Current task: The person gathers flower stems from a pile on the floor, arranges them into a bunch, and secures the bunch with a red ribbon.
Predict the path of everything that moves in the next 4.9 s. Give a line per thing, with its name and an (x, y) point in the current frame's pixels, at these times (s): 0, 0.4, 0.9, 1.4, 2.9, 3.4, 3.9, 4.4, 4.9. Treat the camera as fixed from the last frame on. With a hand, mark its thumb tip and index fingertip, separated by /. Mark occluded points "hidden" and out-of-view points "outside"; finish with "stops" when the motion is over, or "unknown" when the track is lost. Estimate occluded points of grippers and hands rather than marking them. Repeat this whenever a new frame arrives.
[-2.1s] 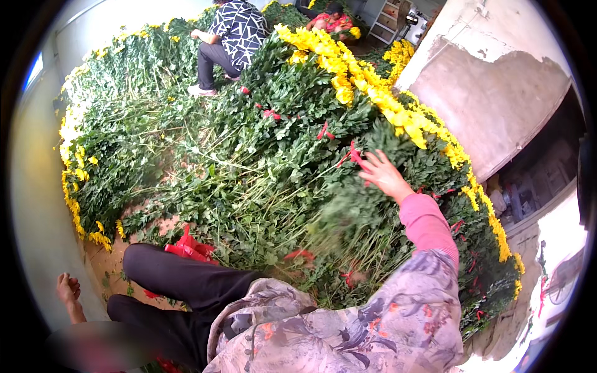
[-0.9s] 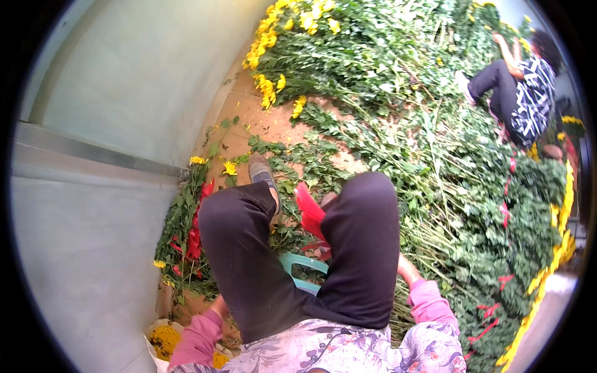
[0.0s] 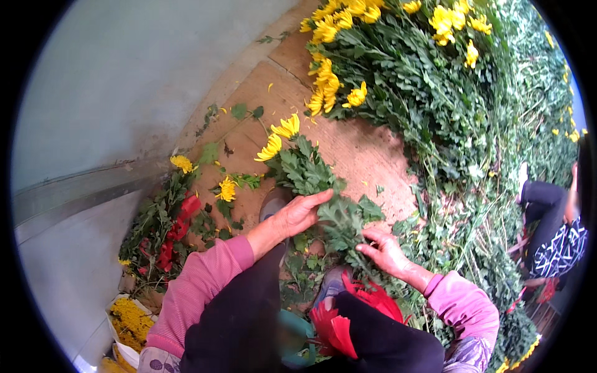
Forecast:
bunch of yellow chrysanthemums: (326, 198) (305, 198) (292, 200) (287, 184) (280, 188) (268, 209) (266, 206) (278, 199) (271, 199)
left hand: (327, 191)/(339, 192) (303, 189)/(316, 194) (284, 191)/(296, 187) (279, 172)/(291, 165) (265, 194)/(282, 189) (260, 205)/(268, 206) (260, 208)/(265, 207) (268, 208)/(276, 201) (266, 207)/(274, 203)
right hand: (356, 248)/(357, 234) (421, 148)/(428, 132) (378, 123)/(395, 103) (391, 167)/(392, 158) (316, 214)/(319, 205) (324, 224)/(323, 212) (384, 145)/(391, 142) (381, 154)/(385, 151) (376, 108)/(398, 88)

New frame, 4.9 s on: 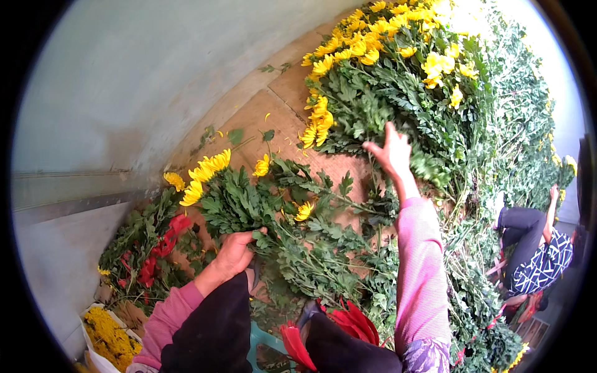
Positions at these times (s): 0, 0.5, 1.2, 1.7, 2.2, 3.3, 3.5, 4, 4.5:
bunch of yellow chrysanthemums: (261, 224) (263, 219) (257, 216) (271, 195) (246, 203) (270, 216) (276, 224) (255, 235) (220, 251)
left hand: (258, 231)/(266, 227) (259, 229)/(268, 228) (257, 218)/(270, 212) (269, 193)/(278, 189) (239, 189)/(246, 182) (269, 214)/(279, 210) (273, 222)/(286, 220) (249, 230)/(256, 222) (212, 250)/(218, 239)
right hand: (367, 145)/(388, 127) (364, 163)/(367, 148) (339, 180)/(340, 168) (314, 207)/(312, 197) (307, 228)/(313, 195) (324, 307)/(328, 293) (317, 293)/(319, 285) (362, 250)/(365, 244) (375, 245)/(377, 243)

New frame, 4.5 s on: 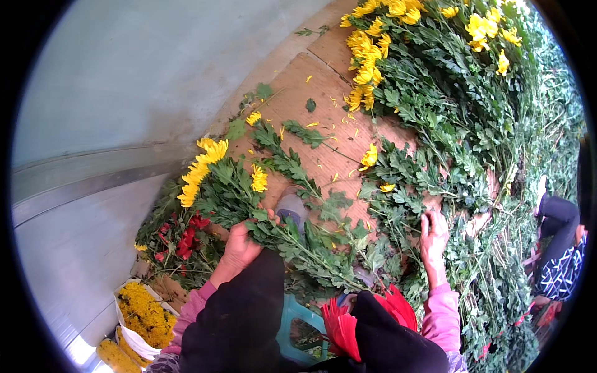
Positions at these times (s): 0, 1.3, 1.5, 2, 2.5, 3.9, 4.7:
bunch of yellow chrysanthemums: (261, 219) (314, 184) (297, 182) (310, 193) (315, 194) (319, 190) (309, 190)
left hand: (253, 218)/(260, 206) (303, 165)/(304, 159) (281, 155)/(286, 154) (292, 165)/(296, 163) (304, 171)/(310, 168) (316, 176)/(323, 169) (298, 171)/(300, 169)
right hand: (424, 218)/(426, 215) (362, 278)/(361, 256) (388, 309)/(379, 319) (393, 297)/(392, 298) (433, 210)/(433, 200) (403, 184)/(404, 176) (390, 212)/(395, 207)

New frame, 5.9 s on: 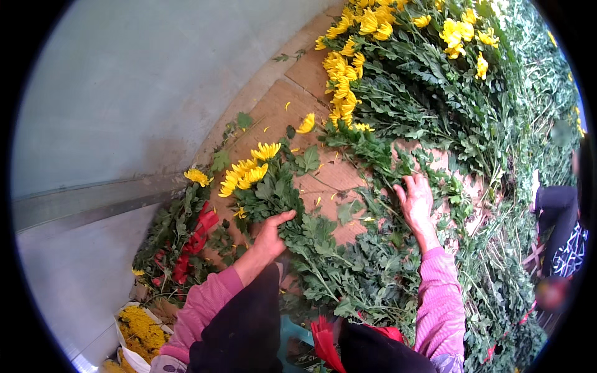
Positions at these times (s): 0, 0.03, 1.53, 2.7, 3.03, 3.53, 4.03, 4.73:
bunch of yellow chrysanthemums: (294, 224) (295, 223) (289, 218) (283, 257) (288, 223) (289, 228) (284, 227) (288, 221)
handful of leafy yellow flower stems: (406, 107) (406, 107) (406, 107) (375, 194) (386, 120) (384, 142) (370, 168) (378, 154)
left hand: (291, 213)/(294, 208) (291, 213)/(295, 209) (278, 214)/(285, 208) (260, 219)/(267, 212) (279, 216)/(286, 211) stops
right hand: (400, 186)/(409, 174) (402, 185)/(412, 172) (393, 193)/(397, 182) (445, 213)/(445, 187) (431, 180)/(446, 140) (436, 197)/(438, 175) (429, 233)/(431, 211) (431, 221)/(444, 202)

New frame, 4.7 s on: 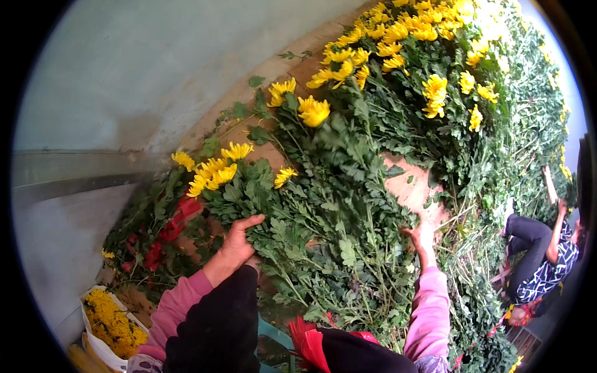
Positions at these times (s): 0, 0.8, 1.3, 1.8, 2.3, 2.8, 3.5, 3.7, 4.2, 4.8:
bunch of yellow chrysanthemums: (266, 219) (273, 216) (277, 213) (276, 211) (278, 210) (274, 207) (273, 204) (274, 204) (276, 202) (266, 207)
single yellow chrysanthemum stem: hidden (330, 174) (350, 197) (336, 218) (418, 138) (394, 141) stops
single yellow chrysanthemum stem: hidden hidden hidden hidden hidden hidden (332, 126) (332, 126) (349, 132) hidden
left hand: (260, 216)/(265, 210) (273, 208)/(279, 205) (278, 207)/(288, 206) (281, 210)/(291, 208) (278, 206)/(284, 202) (272, 209)/(278, 201) (268, 204)/(278, 196) (275, 207)/(279, 196) (273, 202)/(273, 189) (259, 197)/(269, 192)
right hand: (402, 232)/(416, 215) (361, 209)/(363, 193) (369, 249)/(364, 240) (357, 270)/(356, 254) (417, 183)/(428, 164) (376, 179)/(373, 167) (316, 233)/(312, 212) (307, 248)/(301, 226) (361, 161)/(369, 151) (311, 235)/(307, 215)

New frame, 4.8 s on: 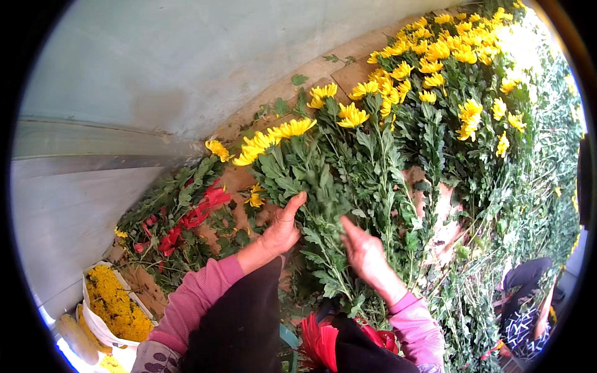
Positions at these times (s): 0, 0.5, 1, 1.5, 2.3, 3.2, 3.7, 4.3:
bunch of yellow chrysanthemums: (303, 205) (298, 206) (301, 207) (303, 203) (269, 201) hidden hidden hidden
single yellow chrysanthemum stem: (384, 159) (384, 159) (402, 156) hidden hidden hidden hidden hidden
left hand: (300, 194)/(308, 191) (302, 211)/(304, 208) (302, 210)/(307, 208) (303, 212)/(309, 200) (274, 244)/(317, 202) unknown
right hand: (343, 238)/(343, 218) (327, 247)/(332, 227) (400, 192)/(400, 180) (340, 254)/(338, 230) (360, 284)/(357, 271) (399, 360)/(460, 358) (383, 329)/(393, 325) (466, 351)/(465, 351)

